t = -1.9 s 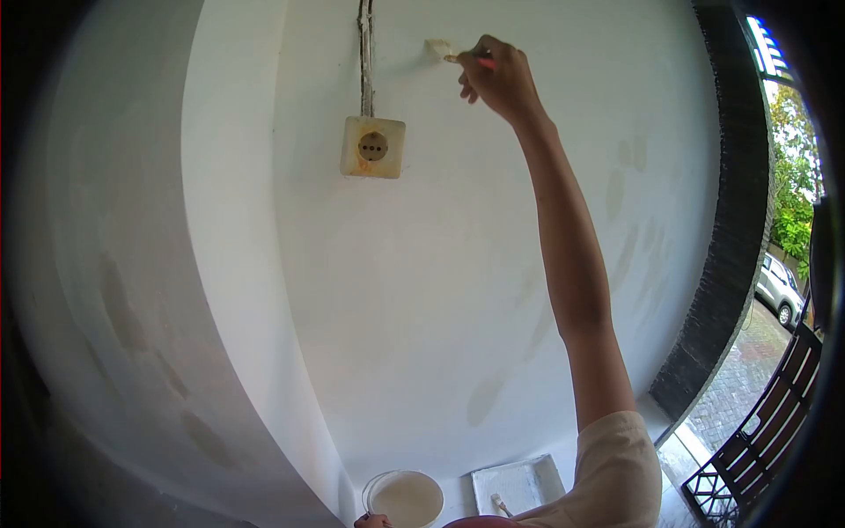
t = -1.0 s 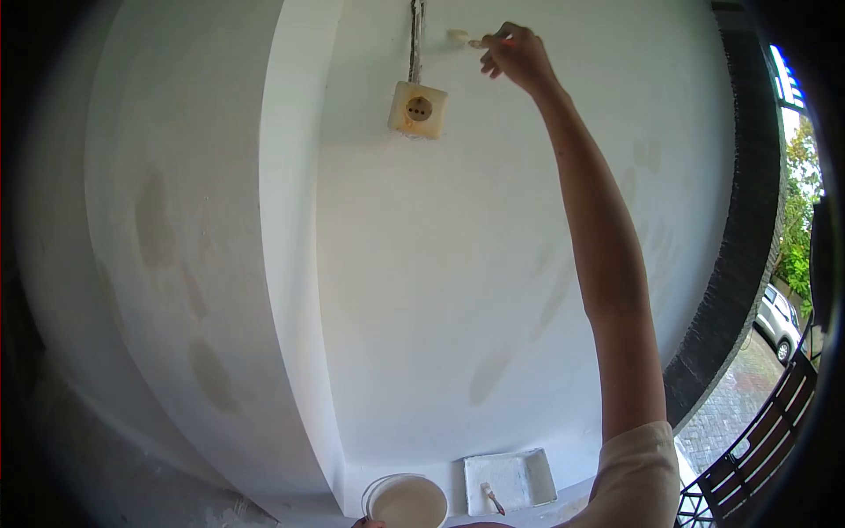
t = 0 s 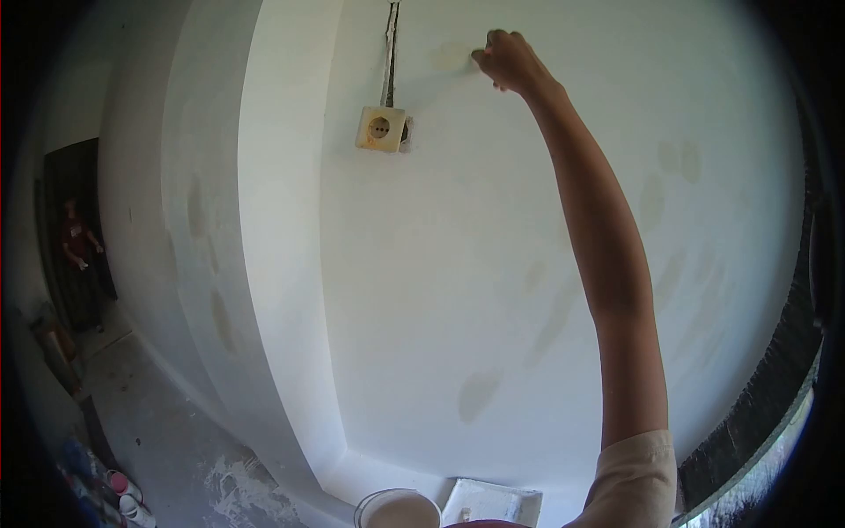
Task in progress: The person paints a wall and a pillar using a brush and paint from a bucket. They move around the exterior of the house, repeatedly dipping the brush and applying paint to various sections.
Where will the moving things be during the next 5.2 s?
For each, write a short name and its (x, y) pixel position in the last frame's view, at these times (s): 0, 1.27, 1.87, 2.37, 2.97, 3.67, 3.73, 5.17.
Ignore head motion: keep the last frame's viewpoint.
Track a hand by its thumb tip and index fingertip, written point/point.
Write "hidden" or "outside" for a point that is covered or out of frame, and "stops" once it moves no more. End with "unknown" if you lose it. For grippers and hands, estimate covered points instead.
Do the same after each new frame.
white paint bucket: (400, 511) outside outside outside outside (658, 513) (666, 507) (694, 509)
paintbrush with red-tipped handle: (481, 55) outside outside outside outside (702, 496) (705, 490) (698, 502)
left hand: outside/(363, 527) outside unknown
right hand: (479, 51)/(492, 59) outside unknown

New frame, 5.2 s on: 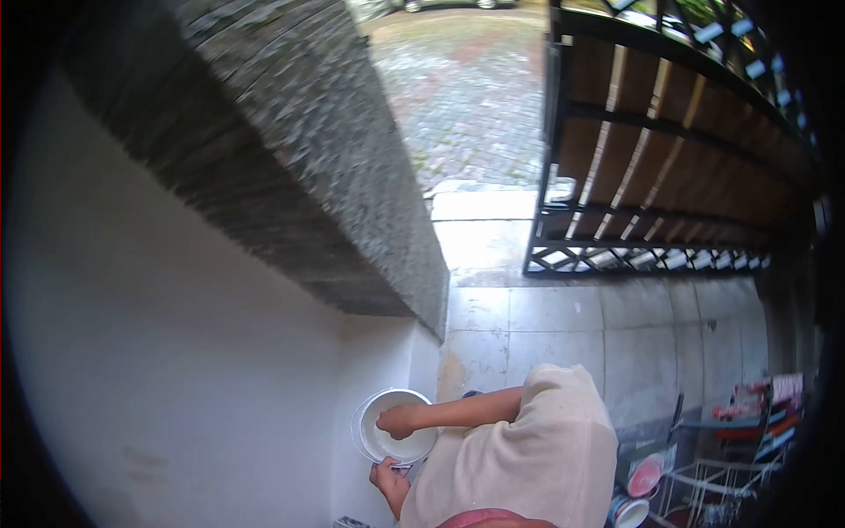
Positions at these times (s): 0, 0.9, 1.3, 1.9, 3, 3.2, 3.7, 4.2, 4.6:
white paint bucket: (393, 426) (412, 410) (400, 426) (396, 443) (382, 419) (373, 422) (375, 436) (388, 430) (388, 420)
paintbrush with red-tipped handle: (382, 424) (408, 412) (402, 424) (388, 426) (408, 400) (399, 409) (396, 432) (411, 434) (409, 421)
left hand: (394, 462)/(383, 452) (407, 448)/(397, 435) (399, 458)/(391, 454) (399, 475)/(394, 472) (376, 454)/(368, 443) (366, 454)/(359, 446) (365, 465)/(359, 457) (368, 454)/(365, 444) (367, 444)/(364, 431)
right hand: (400, 432)/(392, 429) (416, 420)/(415, 417) (406, 429)/(406, 428) (395, 435)/(395, 431) (416, 398)/(421, 399) (416, 407)/(426, 405) (402, 433)/(414, 434) (417, 435)/(430, 438) (425, 426)/(440, 431)

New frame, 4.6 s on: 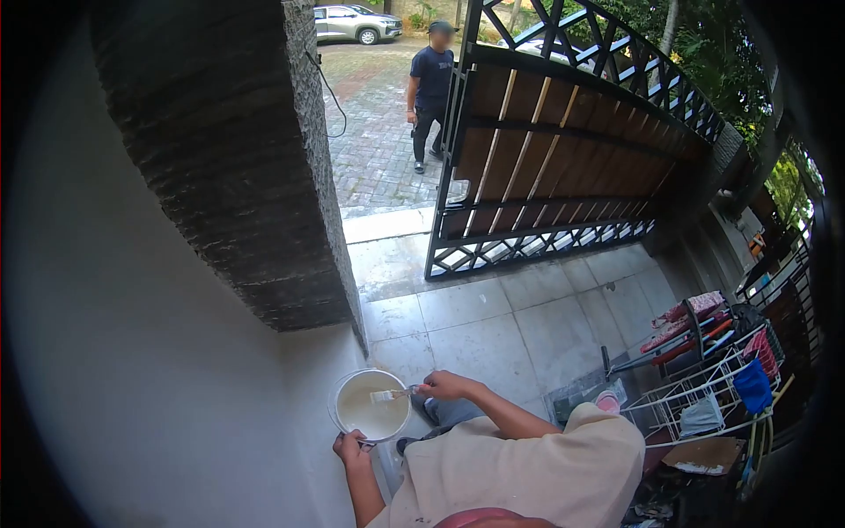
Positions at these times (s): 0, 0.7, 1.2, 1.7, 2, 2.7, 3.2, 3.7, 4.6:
white paint bucket: (372, 405) (376, 398) (398, 383) (450, 328) (502, 301) (551, 266) (575, 250) (624, 245) (670, 239)
paintbrush with red-tipped handle: (397, 393) (405, 389) (429, 378) (482, 330) (538, 310) (576, 266) (601, 248) (637, 249) (684, 243)
left hand: (362, 436)/(352, 426) (363, 427)/(355, 416) (379, 407)/(372, 397) (427, 340)/(423, 333) (479, 301)/(476, 296) (534, 256)/(534, 255) (562, 237)/(561, 236) (613, 233)/(613, 232) (662, 230)/(662, 229)
right hand: (416, 390)/(428, 394) (424, 386)/(434, 388) (446, 376)/(454, 384) (497, 335)/(499, 344) (543, 318)/(544, 327) (581, 272)/(580, 280) (604, 258)/(600, 263) (641, 258)/(638, 260) (688, 248)/(685, 250)

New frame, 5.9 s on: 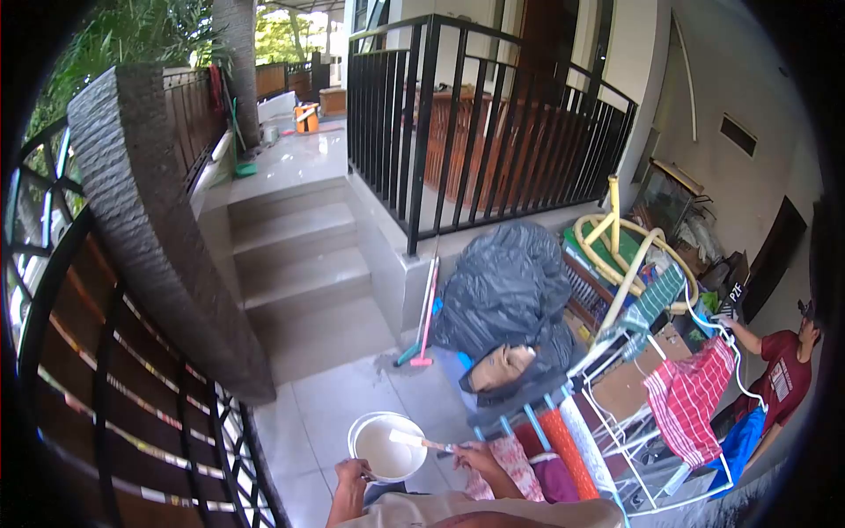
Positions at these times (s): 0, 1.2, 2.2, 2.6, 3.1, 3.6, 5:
white paint bucket: (388, 447) (307, 257) (275, 169) (272, 140) (288, 92) (273, 97) (239, 70)
paintbrush with red-tipped handle: (425, 442) (336, 232) (276, 146) (279, 121) (295, 71) (276, 70) (242, 63)
left hand: (368, 464)/(363, 457) (295, 268)/(292, 268) (264, 173)/(261, 176) (261, 142)/(259, 142) (278, 95)/(275, 95) (264, 99)/(262, 102) (239, 71)/(236, 75)
right hand: (453, 446)/(454, 454) (339, 226)/(341, 231) (276, 143)/(280, 146) (280, 119)/(283, 122) (295, 69)/(299, 71) (275, 68)/(279, 69) (243, 61)/(243, 63)

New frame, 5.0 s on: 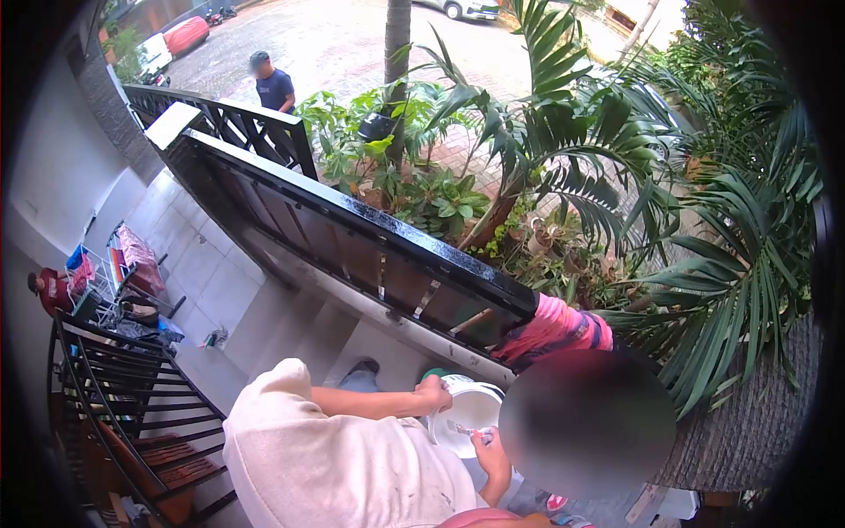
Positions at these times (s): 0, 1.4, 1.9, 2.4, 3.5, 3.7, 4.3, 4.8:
white paint bucket: (467, 416) (450, 388) (459, 384) (460, 379) (457, 381) (454, 391) (450, 473) (427, 513)
paintbrush with red-tipped handle: (475, 433) (435, 410) (441, 409) (443, 404) (437, 404) (431, 416) (418, 505) outside
left hand: (443, 408)/(445, 396) (422, 379)/(421, 366) (430, 377)/(429, 365) (431, 375)/(430, 362) (427, 376)/(426, 364) (424, 382)/(425, 370) (432, 448)/(444, 442) (415, 490)/(421, 485)
right hand: (474, 436)/(483, 438) (429, 403)/(434, 407) (436, 405)/(438, 408) (435, 401)/(439, 404) (429, 399)/(435, 403) (420, 411)/(428, 415) (417, 507)/(418, 511) outside

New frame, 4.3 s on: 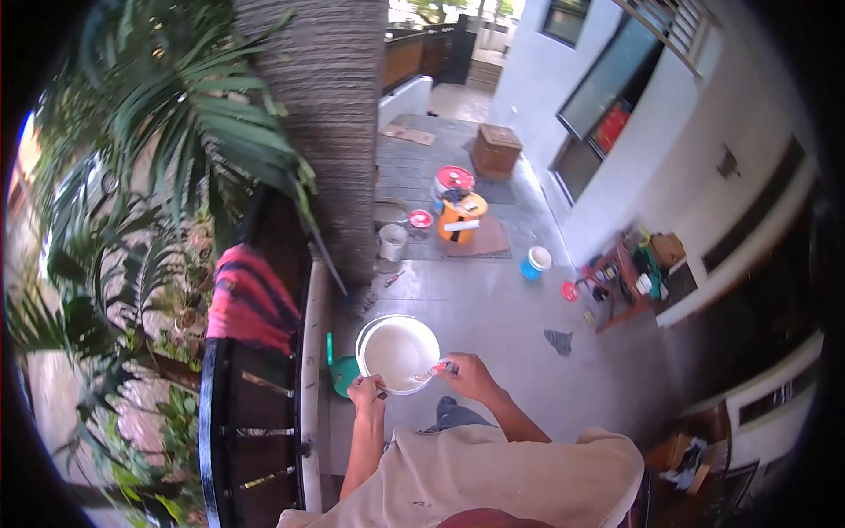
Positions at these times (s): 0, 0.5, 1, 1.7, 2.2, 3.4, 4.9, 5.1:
white paint bucket: (399, 354) (450, 350) (379, 391) (335, 393) (483, 308) (559, 205) (575, 159) (577, 158)
paintbrush with red-tipped handle: (434, 372) (471, 340) (374, 381) (337, 388) hidden (559, 201) (595, 159) (603, 161)
left hand: (381, 382)/(372, 374) (432, 373)/(425, 370) (382, 417)/(370, 416) (332, 414)/(320, 411) (460, 317)/(456, 310) (545, 198)/(545, 198) (565, 151)/(564, 152) (568, 150)/(567, 150)
right hand: (435, 373)/(442, 367) (469, 341)/(468, 334) (376, 384)/(370, 375) (343, 387)/(347, 381) (480, 300)/(481, 299) (561, 201)/(562, 205) (595, 163)/(593, 163) (602, 164)/(599, 165)

